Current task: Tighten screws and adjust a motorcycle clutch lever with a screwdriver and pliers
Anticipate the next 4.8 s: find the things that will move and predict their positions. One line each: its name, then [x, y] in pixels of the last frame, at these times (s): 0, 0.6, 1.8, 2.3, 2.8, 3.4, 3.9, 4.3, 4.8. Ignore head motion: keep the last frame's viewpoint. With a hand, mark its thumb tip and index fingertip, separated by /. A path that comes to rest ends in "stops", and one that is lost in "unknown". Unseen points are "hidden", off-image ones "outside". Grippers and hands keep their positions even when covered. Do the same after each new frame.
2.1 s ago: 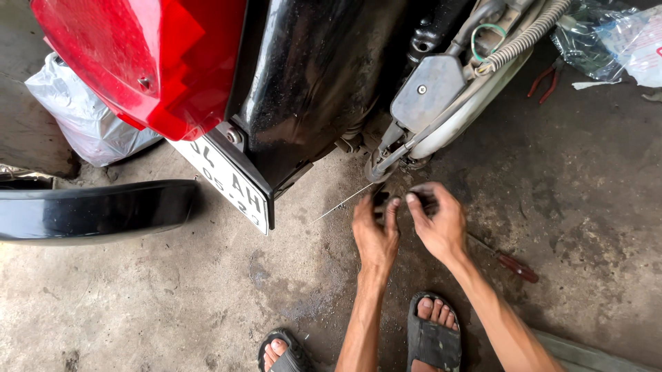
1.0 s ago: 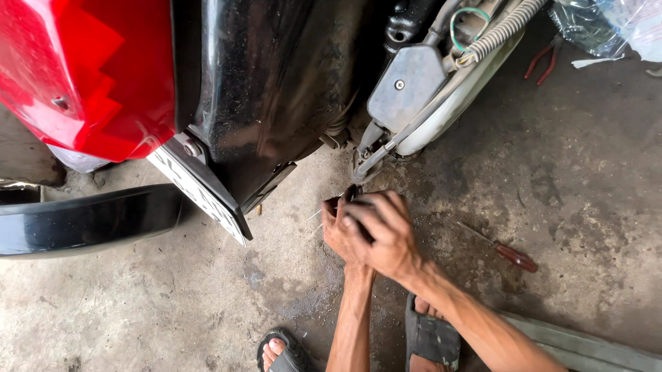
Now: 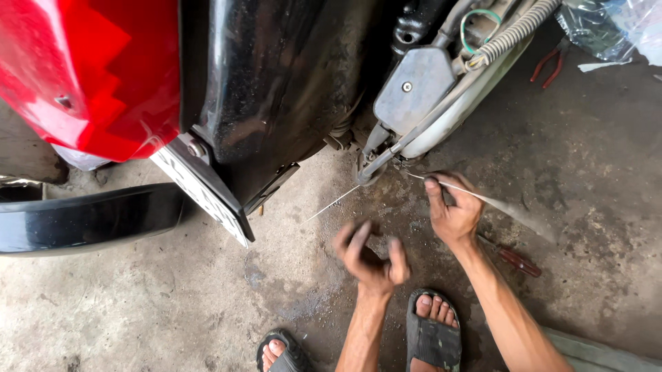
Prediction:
thin steel cable: [471, 193] [499, 136] [488, 163] [488, 158] [465, 199] [432, 236] [388, 176] [361, 195] [349, 206]
left hand: [400, 226]/[373, 221] [401, 156]/[390, 155] [398, 156]/[371, 157] [400, 153]/[372, 152] [399, 153]/[382, 150] [393, 171]/[399, 174] [382, 187]/[390, 192] [354, 207]/[358, 213] [356, 213]/[352, 210]
right hand: [426, 179]/[421, 177] [436, 138]/[440, 140] [425, 137]/[431, 144] [418, 134]/[430, 143] [423, 149]/[426, 151] [402, 200]/[405, 199] [390, 252]/[389, 244] [448, 195]/[448, 204] [500, 121]/[515, 113]

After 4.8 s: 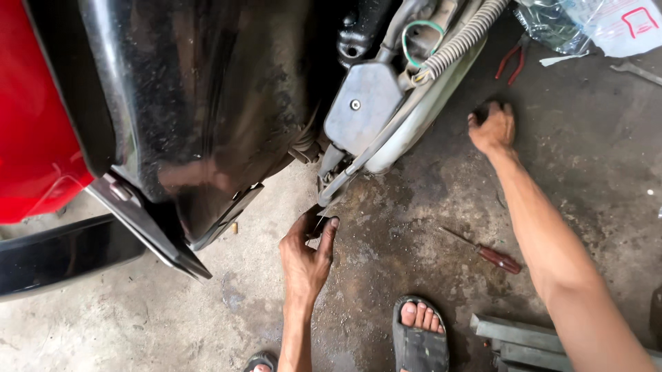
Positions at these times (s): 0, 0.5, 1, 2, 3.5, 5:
red-handled pliers: [513, 59] [508, 72] [503, 84] [367, 239] [342, 227] [330, 209]
thin steel cable: [325, 216] [319, 231] [343, 235] hidden [334, 215] [309, 218]
left hand: [333, 223]/[330, 220] [333, 214]/[331, 210] [333, 261]/[336, 248] [283, 246]/[303, 242] [326, 240]/[323, 236] [347, 218]/[351, 229]
right hand: [470, 118]/[484, 109] [491, 83]/[498, 90] [494, 105]/[507, 114] [401, 264]/[378, 242] [373, 248]/[363, 250] [388, 246]/[379, 235]

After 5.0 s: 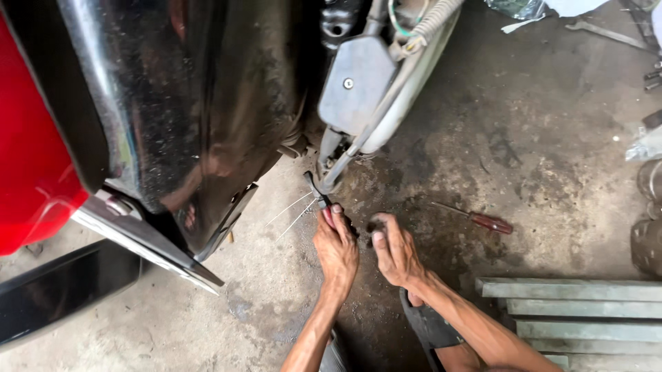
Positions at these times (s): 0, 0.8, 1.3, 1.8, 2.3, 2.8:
red-handled pliers: [323, 202] [339, 217] [335, 231] [341, 222] [365, 228] [339, 231]
claw hammer: [653, 120] [653, 120] [653, 120] [652, 125] [652, 132] [553, 155]
thin steel cable: [300, 216] [318, 215] [314, 232] [320, 223] [342, 227] [321, 225]
left hand: [338, 210]/[344, 220] [361, 216]/[361, 227] [353, 226]/[358, 240] [413, 262]/[409, 268] [388, 230]/[390, 245] [349, 231]/[353, 249]
right hand: [383, 231]/[373, 221] [544, 146]/[549, 148] [627, 124]/[652, 126] [630, 112]/outside [590, 153]/[590, 153] [514, 200]/[517, 196]

